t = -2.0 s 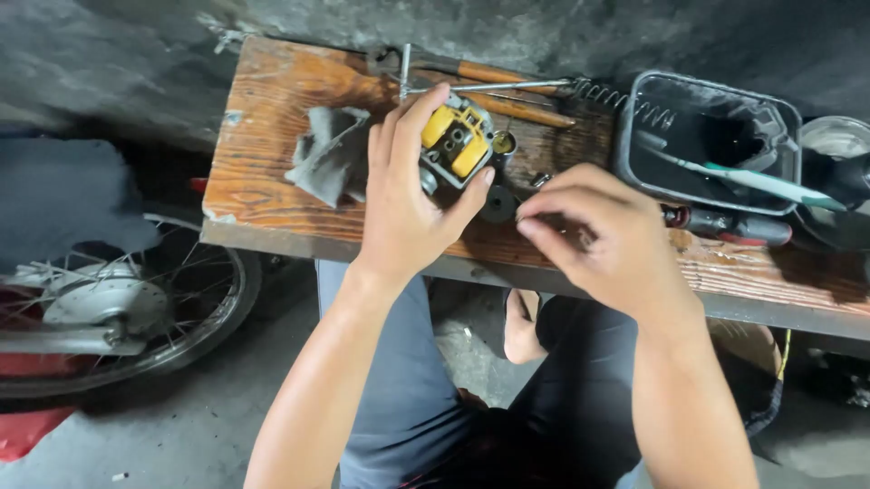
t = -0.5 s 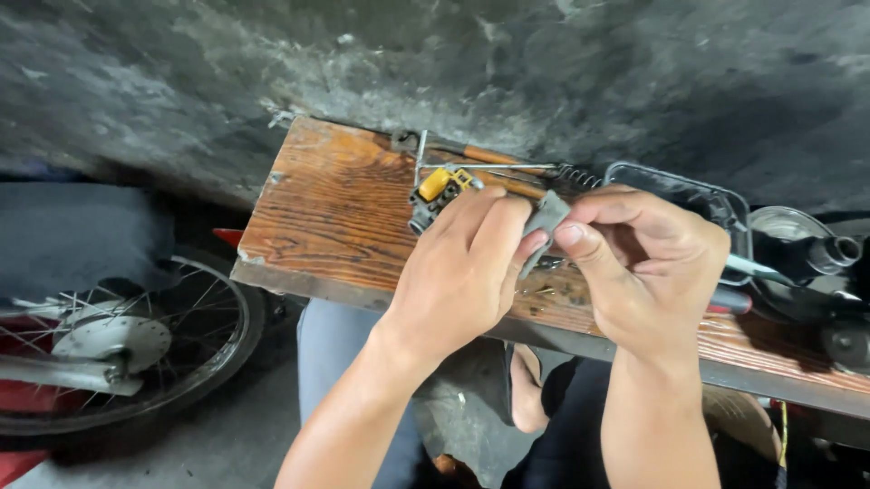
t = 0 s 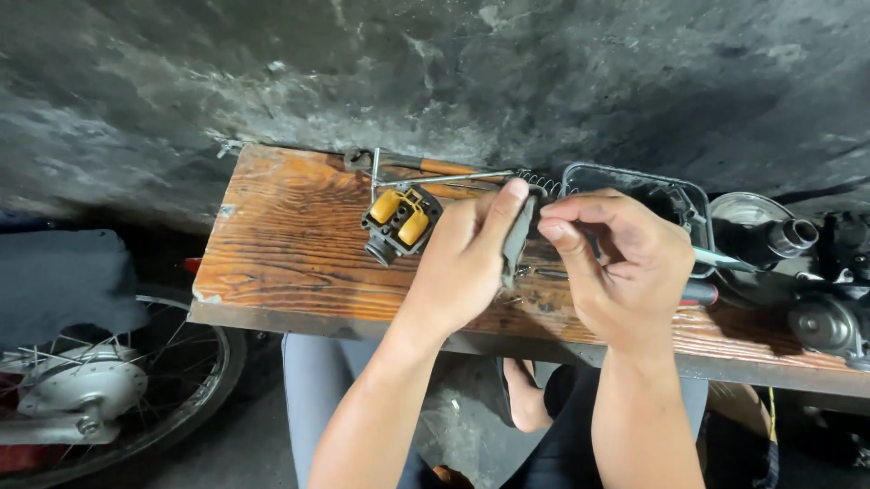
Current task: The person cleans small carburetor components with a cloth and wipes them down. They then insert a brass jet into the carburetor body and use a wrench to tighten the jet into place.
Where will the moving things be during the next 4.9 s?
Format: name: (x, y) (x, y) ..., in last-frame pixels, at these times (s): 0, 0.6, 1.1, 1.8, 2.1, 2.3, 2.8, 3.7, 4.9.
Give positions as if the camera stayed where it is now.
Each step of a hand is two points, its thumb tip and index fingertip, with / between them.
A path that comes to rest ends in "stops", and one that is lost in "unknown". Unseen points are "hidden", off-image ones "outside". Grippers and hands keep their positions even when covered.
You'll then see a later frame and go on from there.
grey cloth: (518, 234) (545, 214) (541, 218) (558, 244) (559, 254) (555, 257) (596, 236) (588, 228) (572, 244)
long brass jet tube: hidden (566, 225) (571, 218) hidden hidden hidden (541, 238) (557, 227) hidden
left hand: (522, 184)/(504, 248) (553, 236)/(559, 214) (547, 224)/(553, 221) (553, 235)/(558, 234) (558, 249)/(541, 262) (543, 237)/(518, 284) (509, 218)/(509, 286) (541, 233)/(553, 229) (535, 238)/(560, 238)
right hand: (549, 215)/(553, 214) (588, 211)/(582, 214) (545, 221)/(551, 209) (597, 226)/(568, 214) (597, 237)/(569, 225) (591, 241)/(567, 226) (633, 207)/(598, 201) (613, 219)/(594, 208) (595, 219)/(574, 225)

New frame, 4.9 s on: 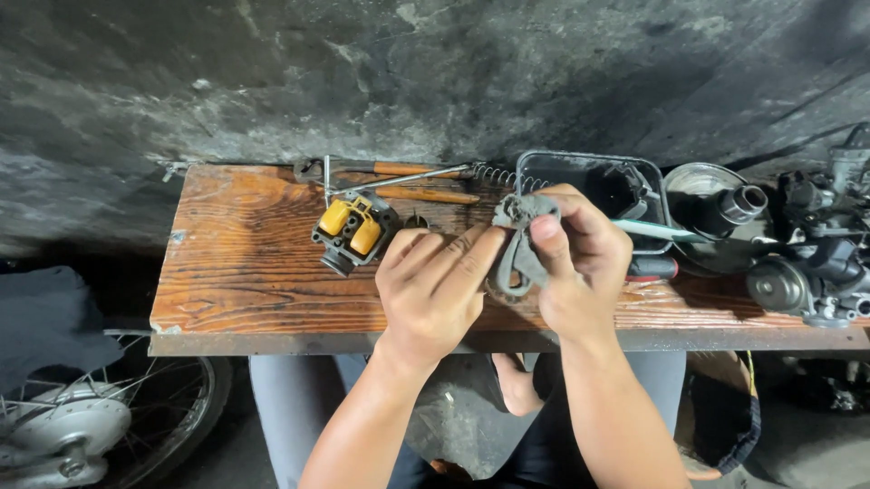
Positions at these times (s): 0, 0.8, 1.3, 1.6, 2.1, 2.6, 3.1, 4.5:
grey cloth: (521, 239) (497, 241) (489, 243) (461, 214) (491, 222) (476, 238) (479, 241) hidden
long brass jet tube: hidden (517, 215) (528, 211) (517, 216) (514, 222) (512, 227) (516, 229) (369, 219)
left hand: (482, 237)/(507, 235) (524, 255)/(487, 177) (502, 243)/(490, 198) (435, 217)/(430, 209) (482, 240)/(484, 234) (487, 238)/(480, 219) (500, 245)/(485, 219) (303, 230)/(276, 173)
right hand: (540, 211)/(524, 218) (538, 211)/(532, 206) (553, 205)/(548, 201) (546, 217)/(539, 210) (508, 227)/(508, 232) (527, 238)/(521, 212) (523, 230)/(517, 214) (381, 217)/(380, 205)

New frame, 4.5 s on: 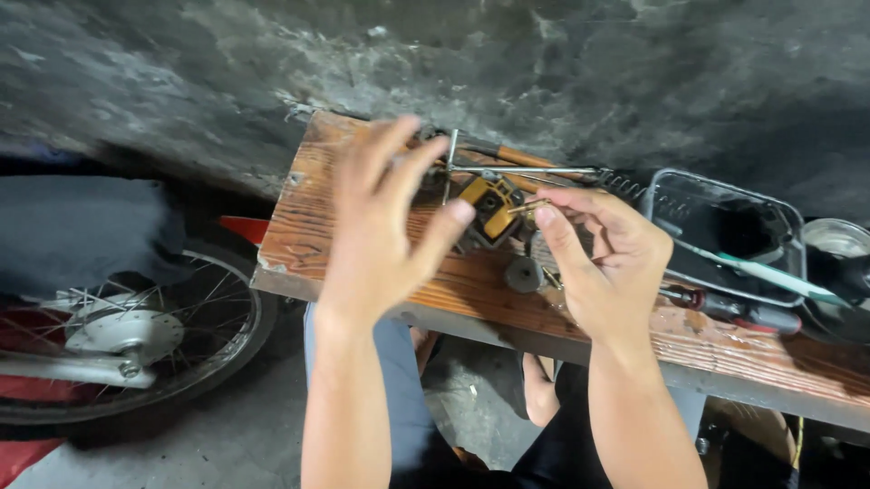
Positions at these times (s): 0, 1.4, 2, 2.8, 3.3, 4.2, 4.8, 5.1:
carburetor body with yellow floats: (489, 208) (531, 231) (581, 240) (611, 246) (613, 249) (603, 242) stops
long brass jet tube: (526, 206) (574, 230) (626, 249) (647, 256) (645, 257) (640, 252) stops
left hand: (467, 203)/(447, 139) (555, 262)/(557, 182) (586, 234)/(621, 207) (570, 238)/(646, 218) (586, 223)/(649, 215) (554, 220)/(639, 195) (560, 221)/(635, 197) (577, 218)/(638, 198)
right hand: (540, 207)/(542, 194) (586, 236)/(588, 223) (633, 255)/(641, 245) (674, 258)/(659, 276) (655, 268)/(655, 268) (650, 253)/(642, 270) (647, 256)/(646, 256) (647, 261)/(642, 255)

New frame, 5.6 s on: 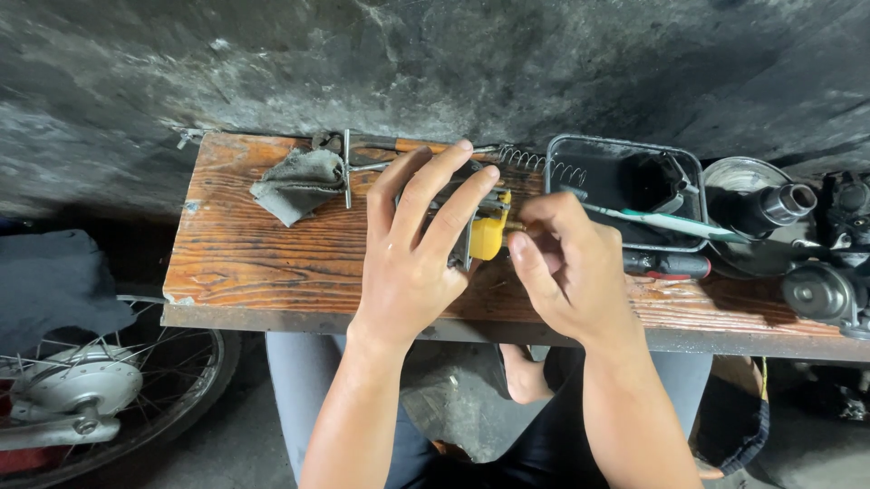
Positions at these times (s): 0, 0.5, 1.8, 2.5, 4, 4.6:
carburetor body with yellow floats: (480, 224) (469, 222) (371, 201) (362, 198) stops
grey cloth: (296, 183) (296, 183) (296, 183) (296, 183) (296, 183) (531, 266)
small slim brass jet: hidden hidden hidden hidden (470, 243) (518, 239)
left hand: (440, 208)/(490, 175) (474, 203)/(470, 167) (418, 220)/(368, 165) (407, 201)/(340, 144) (312, 211)/(286, 184) (509, 271)/(505, 235)
right hand: (516, 236)/(526, 228) (523, 234)/(522, 241) (508, 294)/(496, 281) (510, 274)/(500, 270) (483, 252)/(484, 249) (525, 263)/(545, 249)

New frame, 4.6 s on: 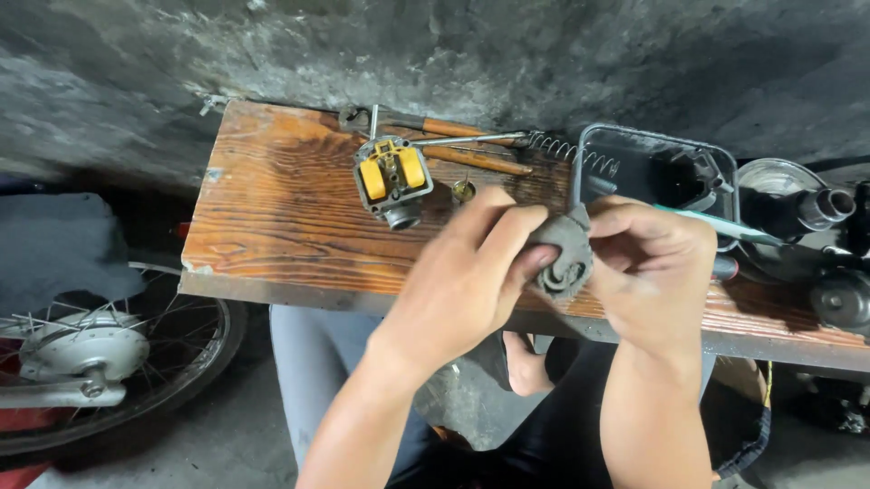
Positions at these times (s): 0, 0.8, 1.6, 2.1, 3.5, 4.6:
grey cloth: (563, 253) (568, 202) (568, 220) (579, 222) (583, 239) (595, 239)
small slim brass jet: (553, 223) (638, 219) (607, 219) hidden hidden (616, 210)
left hand: (544, 254)/(542, 218) (537, 184)/(537, 148) (576, 217)/(585, 209) (564, 211)/(560, 206) (565, 217)/(560, 216) (595, 233)/(575, 196)
right hand: (560, 249)/(581, 235) (660, 225)/(711, 203) (566, 233)/(576, 222) (587, 219)/(593, 207) (589, 211)/(601, 204) (632, 213)/(622, 201)

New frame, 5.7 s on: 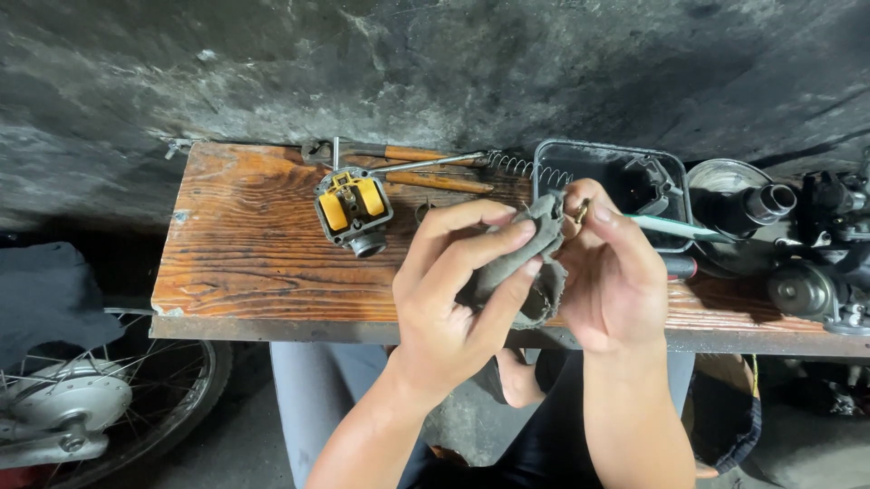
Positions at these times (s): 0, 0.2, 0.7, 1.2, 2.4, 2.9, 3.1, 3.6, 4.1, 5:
grey cloth: (522, 261) (523, 268) (515, 273) (503, 281) (490, 293) (490, 293) (490, 294) (516, 350) (533, 380) (492, 333)
small slim brass jet: (582, 213) (590, 209) (593, 221) (566, 248) (567, 255) (566, 254) (567, 254) (608, 292) (635, 336) (590, 295)
left hand: (526, 257)/(522, 229) (512, 253)/(501, 240) (501, 263)/(494, 227) (539, 263)/(542, 246) (540, 271)/(545, 252) (539, 270)/(543, 252) (544, 273)/(543, 251) (576, 322)/(585, 288) (600, 365)/(607, 329) (562, 306)/(552, 294)
right hand: (593, 206)/(575, 212) (594, 207)/(577, 213) (598, 216)/(576, 223) (567, 244)/(574, 241) (561, 255)/(584, 253) (562, 249)/(581, 246) (563, 250)/(583, 248) (602, 292)/(623, 283) (616, 337)/(650, 331) (602, 303)/(617, 288)

